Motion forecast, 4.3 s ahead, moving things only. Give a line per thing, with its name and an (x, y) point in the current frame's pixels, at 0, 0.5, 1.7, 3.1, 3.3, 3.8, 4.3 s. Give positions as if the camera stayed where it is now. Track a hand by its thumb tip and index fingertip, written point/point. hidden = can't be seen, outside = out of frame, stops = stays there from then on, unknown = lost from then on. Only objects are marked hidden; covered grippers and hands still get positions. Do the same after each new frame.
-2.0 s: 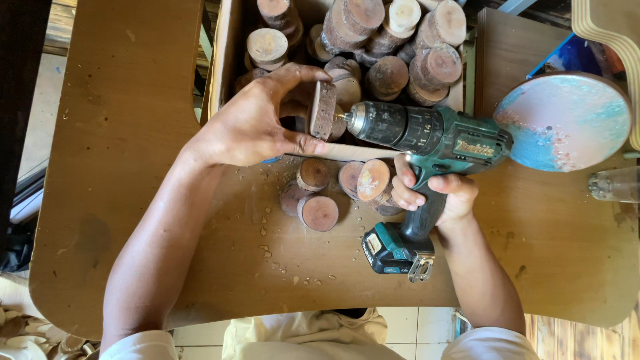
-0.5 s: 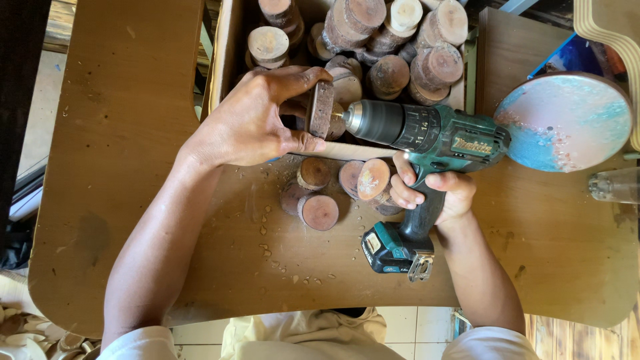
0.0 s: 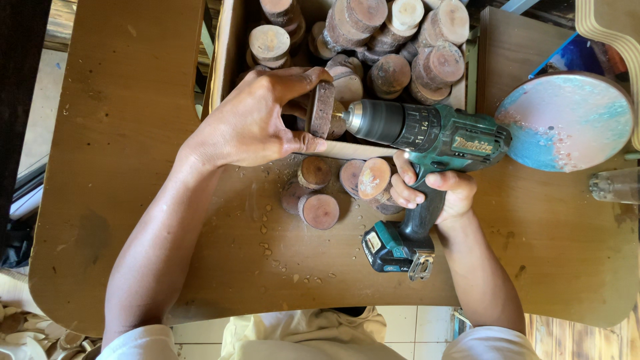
round wood slice with bark: (320, 109) (321, 110) (330, 115) (314, 111) (315, 110) (323, 113) (305, 109)
left hand: (325, 152)/(337, 84) (329, 149)/(336, 77) (332, 152)/(342, 81) (317, 150)/(330, 76) (317, 146)/(332, 74) (323, 150)/(337, 79) (305, 146)/(320, 73)

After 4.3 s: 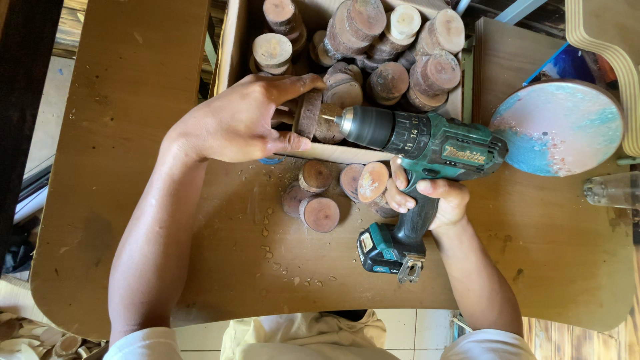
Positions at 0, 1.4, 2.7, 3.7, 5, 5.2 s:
teal Makita cordless drill: (432, 143) (438, 140) (437, 137) (451, 133) (480, 141) (481, 140)
round wood slice with bark: (308, 114) outside (323, 17) (366, 24) stops
oval wood slice with bark: (372, 182) (372, 182) (372, 182) (372, 182) (386, 189) (393, 180)
left hand: (307, 150)/(322, 79) (299, 19)/outside (325, 46)/outside (330, 46)/(333, 3) (385, 221)/(406, 162) (384, 206)/(409, 151)
right hand: (424, 188)/(405, 183) (428, 181)/(400, 177) (429, 178)/(403, 167) (439, 179)/(411, 170) (472, 184)/(444, 165) (474, 184)/(445, 166)

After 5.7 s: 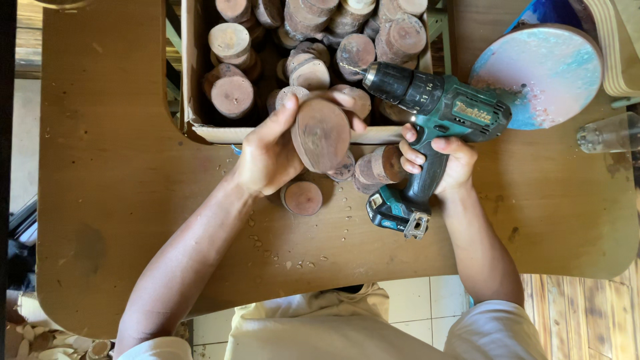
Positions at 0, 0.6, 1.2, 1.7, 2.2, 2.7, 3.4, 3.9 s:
teal Makita cordless drill: (445, 102) (461, 109) (422, 132) (403, 116) (405, 112) (415, 107) (408, 108) (403, 108)
oval wood slice with bark: (321, 134) (281, 105) (276, 101) (273, 96) (278, 92) (276, 86) (275, 79) (282, 88)
left hand: (294, 94)/(353, 94) (254, 60)/(304, 84) (247, 57)/(309, 74) (249, 64)/(305, 58) (247, 62)/(296, 47) (282, 103)/(295, 52) (264, 117)/(280, 38) (275, 122)/(275, 59)
right hand: (441, 145)/(414, 131) (449, 156)/(426, 140) (415, 178)/(390, 163) (400, 165)/(374, 158) (399, 162)/(364, 144) (411, 157)/(378, 143) (406, 157)/(372, 142) (403, 159)/(369, 143)

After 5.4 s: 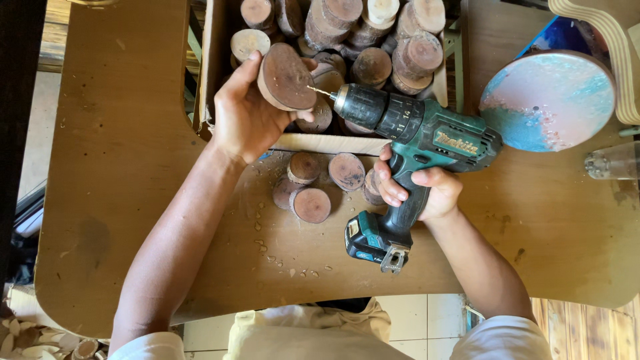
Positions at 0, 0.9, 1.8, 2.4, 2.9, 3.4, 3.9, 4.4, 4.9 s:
oval wood slice with bark: (287, 78) (302, 87) (298, 91) (296, 76) (294, 83) (297, 83) (301, 92) (306, 92) (299, 89)
left hand: (257, 55)/(300, 55) (274, 74)/(310, 61) (281, 85)/(314, 59) (268, 61)/(309, 59) (280, 85)/(300, 67) (280, 80)/(314, 67) (288, 80)/(317, 73) (292, 84)/(318, 73) (287, 88)/(318, 68)
right hand: (420, 177)/(385, 158) (419, 177)/(384, 158) (418, 177)/(384, 157) (419, 177)/(386, 157) (417, 177)/(385, 157) (417, 178)/(383, 154) (419, 177)/(386, 156) (421, 175)/(389, 156) (409, 183)/(372, 158)

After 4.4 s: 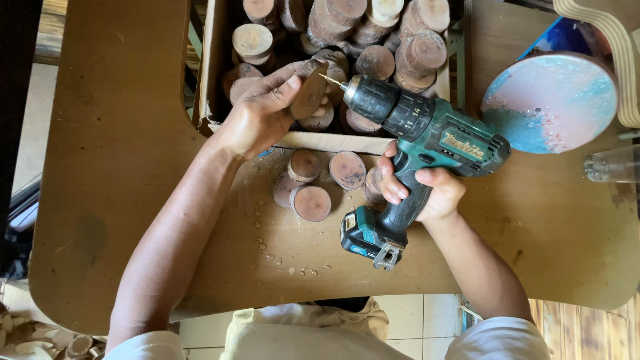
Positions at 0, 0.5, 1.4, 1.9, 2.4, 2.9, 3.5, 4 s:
oval wood slice with bark: (309, 89) (303, 86) (307, 92) (307, 92) (307, 91) (307, 91) (302, 95) (293, 109)
left hand: (296, 81)/(322, 71) (291, 85)/(322, 66) (296, 85)/(323, 73) (298, 88)/(322, 74) (299, 89)/(316, 83) (300, 88)/(324, 77) (304, 110)/(319, 72) (299, 144)/(311, 89)
right hand: (424, 175)/(392, 156) (412, 184)/(375, 158) (417, 184)/(387, 162) (418, 183)/(389, 161) (420, 182)/(391, 161) (420, 182)/(390, 160) (426, 179)/(388, 162) (428, 182)/(395, 172)

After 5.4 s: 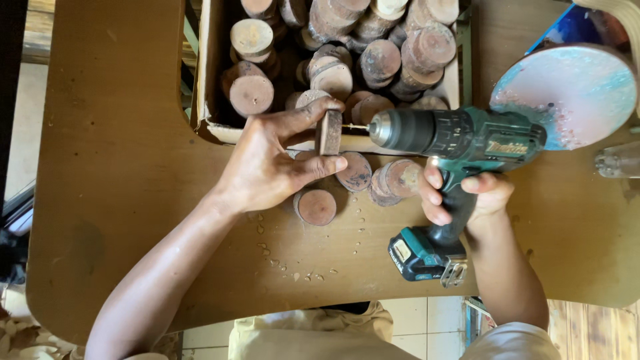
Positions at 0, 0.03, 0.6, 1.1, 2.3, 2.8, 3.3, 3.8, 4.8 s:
teal Makita cordless drill: (475, 138) (472, 138) (465, 141) (462, 141) stops
left hand: (342, 168)/(333, 103) (342, 168)/(332, 100) (336, 172)/(329, 110) (337, 171)/(330, 112) (343, 170)/(338, 111) (343, 171)/(339, 114) (345, 172)/(341, 117) (346, 171)/(342, 119) (345, 172)/(335, 115)
right hand: (469, 187)/(438, 185) (469, 188)/(439, 186) (463, 191)/(435, 188) (459, 192)/(433, 189) (458, 192)/(432, 189) stops

